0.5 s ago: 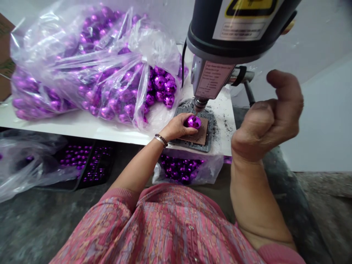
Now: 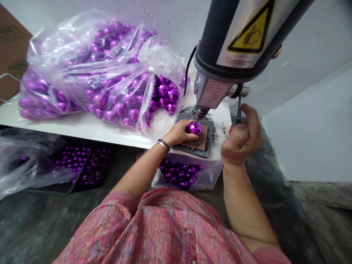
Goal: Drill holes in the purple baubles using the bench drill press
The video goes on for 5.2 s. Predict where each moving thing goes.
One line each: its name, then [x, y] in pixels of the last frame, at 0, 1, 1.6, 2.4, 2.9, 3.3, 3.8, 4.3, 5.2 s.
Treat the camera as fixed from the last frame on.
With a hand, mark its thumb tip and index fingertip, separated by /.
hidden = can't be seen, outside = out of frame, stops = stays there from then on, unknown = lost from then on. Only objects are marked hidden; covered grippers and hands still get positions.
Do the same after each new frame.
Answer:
drill press feed lever with red knob: [239, 114] [267, 87] [266, 90] [265, 90] [267, 90] [265, 91] [265, 91] [260, 96] [248, 107]
purple bauble: hidden [166, 111] [169, 117] [186, 129] [191, 128] [190, 128] [190, 127] [194, 128] [195, 128]
left hand: [195, 137]/[196, 122] [167, 114]/[168, 107] [175, 125]/[170, 108] [189, 136]/[188, 124] [191, 135]/[193, 119] unknown
right hand: [247, 125]/[244, 104] [315, 49]/[275, 50] [318, 59]/[261, 70] [307, 54]/[267, 85] [295, 53]/[280, 89] [297, 53]/[279, 87] [296, 53]/[277, 86] [290, 81]/[253, 80] [257, 116]/[245, 99]

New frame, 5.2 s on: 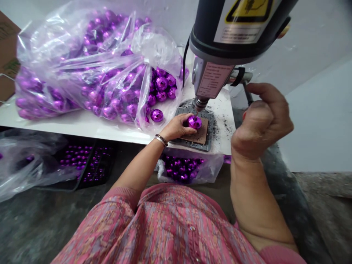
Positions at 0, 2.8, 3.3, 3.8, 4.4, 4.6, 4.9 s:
drill press feed lever with red knob: [249, 95] hidden hidden [272, 55] [252, 86] [251, 89] [248, 91]
purple bauble: [157, 116] [186, 119] [190, 122] [193, 122] stops
left hand: [195, 132]/[196, 118] [191, 124]/[187, 116] [194, 130]/[191, 116] [196, 131]/[194, 116] [197, 131]/[196, 120] stops

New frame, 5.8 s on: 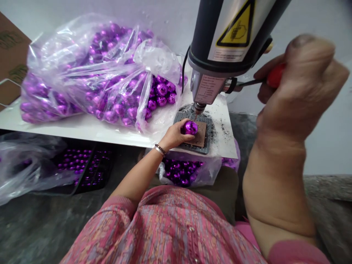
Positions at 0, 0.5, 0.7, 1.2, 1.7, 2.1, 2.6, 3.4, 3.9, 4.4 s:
drill press feed lever with red knob: [256, 81] [261, 80] [259, 81] [253, 84] [254, 84] [256, 83] [256, 83] [245, 94] [242, 97] [236, 105]
purple bauble: hidden hidden [152, 105] [158, 116] [176, 128] [184, 126] [190, 126] [193, 126] stops
left hand: [192, 137]/[192, 121] [172, 150]/[175, 136] [154, 116]/[158, 110] [158, 121]/[157, 110] [180, 132]/[176, 117] [187, 133]/[184, 121] [190, 134]/[191, 118] [195, 134]/[193, 121] stops
right hand: [311, 38]/[259, 82] [311, 35]/[267, 72] [312, 32]/[266, 66] [311, 50]/[270, 93] [307, 47]/[261, 89] [305, 44]/[269, 86] [312, 34]/[268, 87] [252, 96]/[248, 110] [246, 107]/[237, 115] [238, 118]/[228, 120]

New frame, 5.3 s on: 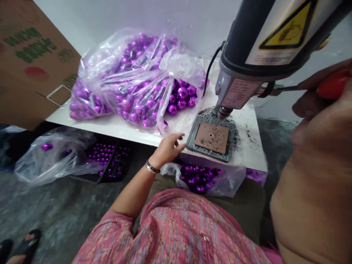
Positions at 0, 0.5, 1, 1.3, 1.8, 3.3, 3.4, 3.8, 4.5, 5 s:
drill press feed lever with red knob: [300, 88] [298, 90] [296, 92] [298, 91] [298, 90] hidden hidden hidden [296, 90] [284, 97]
purple bauble: hidden hidden [198, 114] [198, 114] [194, 125] [210, 128] [210, 129] [215, 129] stops

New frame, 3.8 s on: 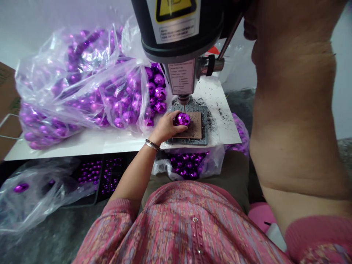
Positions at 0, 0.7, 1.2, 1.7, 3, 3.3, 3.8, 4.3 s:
drill press feed lever with red knob: hidden [227, 63] [221, 73] [219, 79] [230, 62] [226, 63] [224, 67] [225, 68]
large clear plastic bag of purple baubles: [92, 84] [92, 84] [92, 84] [92, 84] [92, 84] [85, 88] stops
purple bauble: hidden hidden hidden hidden [147, 120] [149, 123] [154, 120] [154, 124]
left hand: [184, 127]/[181, 112] [188, 128]/[187, 118] [188, 127]/[188, 115] [189, 127]/[187, 116] [154, 127]/[151, 120] [147, 126]/[138, 123] [152, 122]/[156, 115] [158, 128]/[149, 116]

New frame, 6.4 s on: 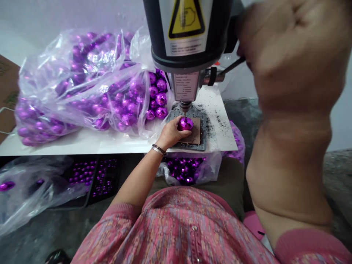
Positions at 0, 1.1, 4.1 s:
drill press feed lever with red knob: [234, 65] [222, 93] hidden
left hand: [190, 133]/[187, 121] [190, 132]/[187, 119] [182, 130]/[177, 118]
right hand: outside/[261, 48] [228, 106]/[223, 109] unknown

